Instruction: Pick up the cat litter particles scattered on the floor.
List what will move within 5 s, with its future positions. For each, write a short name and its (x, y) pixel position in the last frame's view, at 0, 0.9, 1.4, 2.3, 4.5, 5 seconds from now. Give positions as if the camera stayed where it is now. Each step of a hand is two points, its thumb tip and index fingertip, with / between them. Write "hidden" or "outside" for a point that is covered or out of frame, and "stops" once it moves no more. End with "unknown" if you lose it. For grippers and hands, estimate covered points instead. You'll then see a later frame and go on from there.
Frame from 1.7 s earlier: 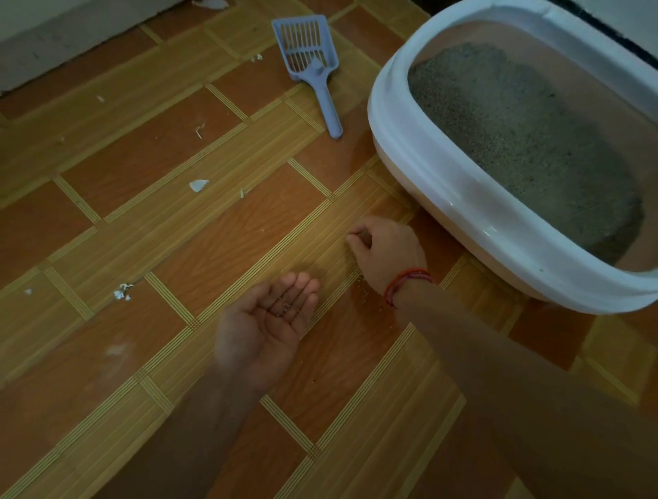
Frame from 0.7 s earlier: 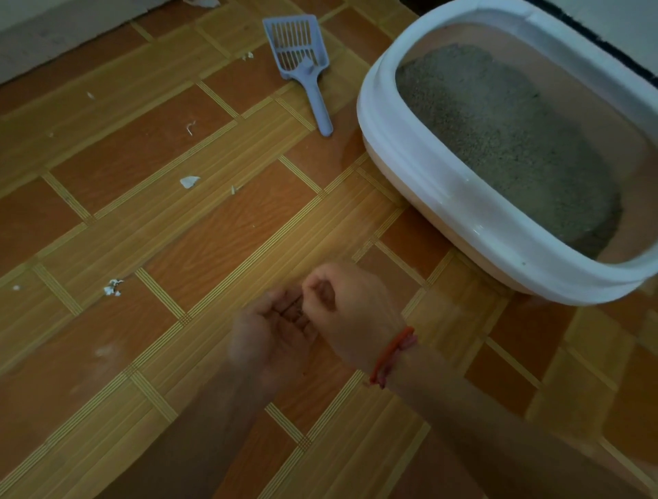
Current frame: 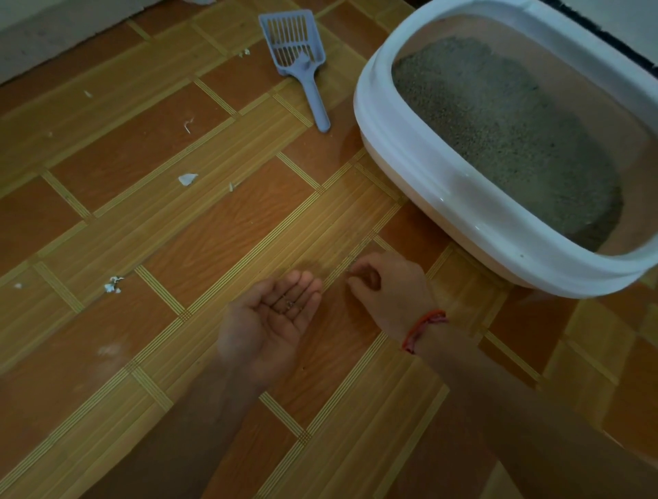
cat litter particles: (289, 307) (298, 311) (291, 307) (304, 315) (317, 320) (311, 316)
left hand: (281, 277)/(310, 277) (293, 283)/(322, 287) (283, 282)/(311, 281) (299, 287)/(328, 286) (313, 295)/(342, 298) (307, 290)/(331, 292)
right hand: (351, 274)/(349, 273) (310, 296)/(314, 300) (384, 256)/(379, 257) (339, 276)/(341, 286) (367, 293)/(368, 293) (373, 280)/(372, 280)

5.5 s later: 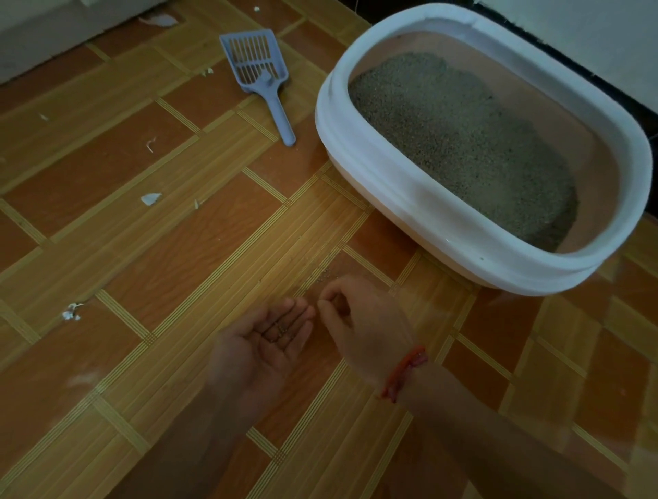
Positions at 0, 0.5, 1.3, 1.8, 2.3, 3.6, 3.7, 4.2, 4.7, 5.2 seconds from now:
cat litter particles: (277, 332) (276, 334) (253, 334) (245, 335) (240, 338) (219, 358) (209, 361) (191, 374) (201, 371) (268, 352)
right hand: (321, 297)/(323, 302) (329, 290)/(326, 293) (291, 250)/(292, 262) (263, 282)/(262, 291) (271, 279)/(269, 280) (248, 320)/(244, 321) (265, 331)/(264, 337) (267, 387)/(269, 382) (266, 377)/(272, 378) (280, 350)/(286, 346)

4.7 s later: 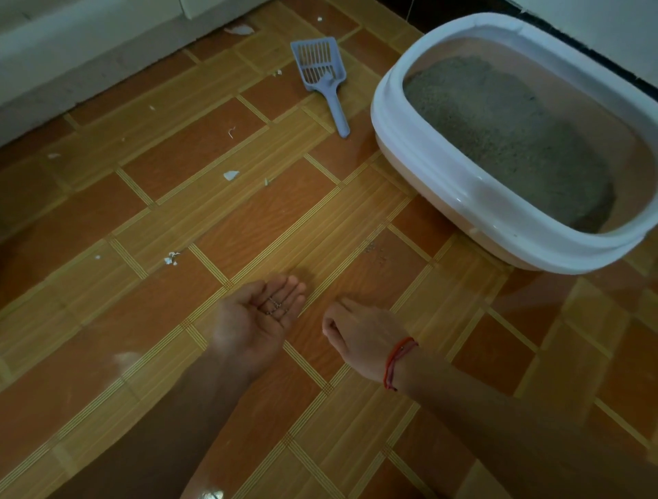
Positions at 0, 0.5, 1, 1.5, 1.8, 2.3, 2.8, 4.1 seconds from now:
cat litter particles: (275, 307) (327, 297) (330, 290) (328, 291) (330, 293) stops
left hand: (269, 283)/(293, 280) (325, 273)/(350, 277) (326, 270)/(347, 269) (325, 268)/(346, 267) (327, 269)/(348, 269) (328, 271)/(351, 272) (327, 272)/(348, 272) (332, 273)/(351, 272)
right hand: (323, 320)/(325, 323) (340, 293)/(343, 293) (395, 255)/(391, 254) (388, 252)/(387, 256) (375, 255)/(374, 259) (355, 283)/(356, 281) (387, 260)/(387, 262) (371, 265)/(372, 270)

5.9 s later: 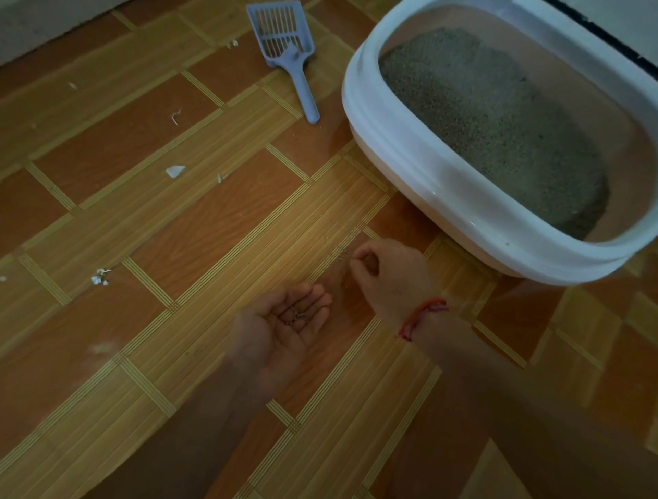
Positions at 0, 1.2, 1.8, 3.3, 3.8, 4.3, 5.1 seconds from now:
right hand: (353, 257)/(352, 263) (323, 280)/(325, 288) (310, 311)/(302, 308) (340, 257)/(342, 264) (304, 318)/(308, 309) (323, 284)/(323, 277) (341, 252)/(341, 262)

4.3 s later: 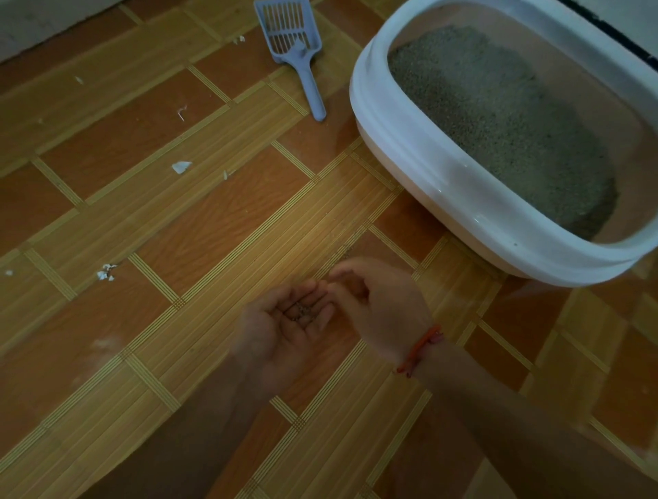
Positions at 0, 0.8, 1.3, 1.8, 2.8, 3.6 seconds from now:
right hand: (330, 282)/(329, 275) (347, 250)/(347, 260) (328, 271)/(330, 277) (325, 285)/(324, 287) (345, 245)/(346, 251) (306, 304)/(310, 299)

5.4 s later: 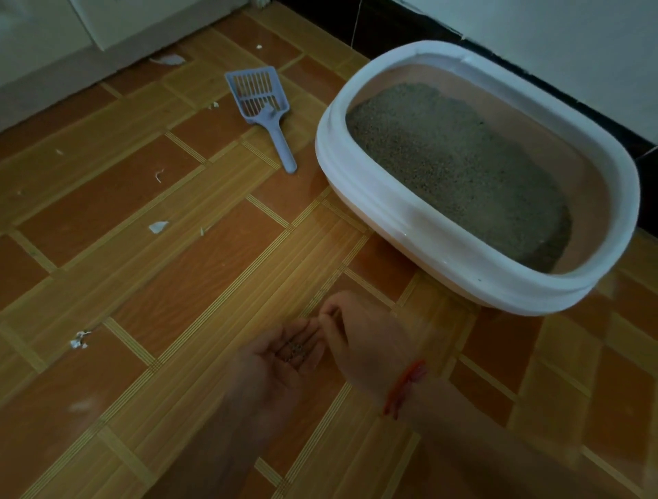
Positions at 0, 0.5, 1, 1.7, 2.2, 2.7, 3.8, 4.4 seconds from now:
right hand: (321, 309)/(322, 318) (318, 338)/(317, 344) (346, 297)/(344, 301) (337, 283)/(339, 296) (317, 316)/(319, 323) (309, 327)/(308, 334) (329, 287)/(329, 296) (320, 278)/(321, 290)

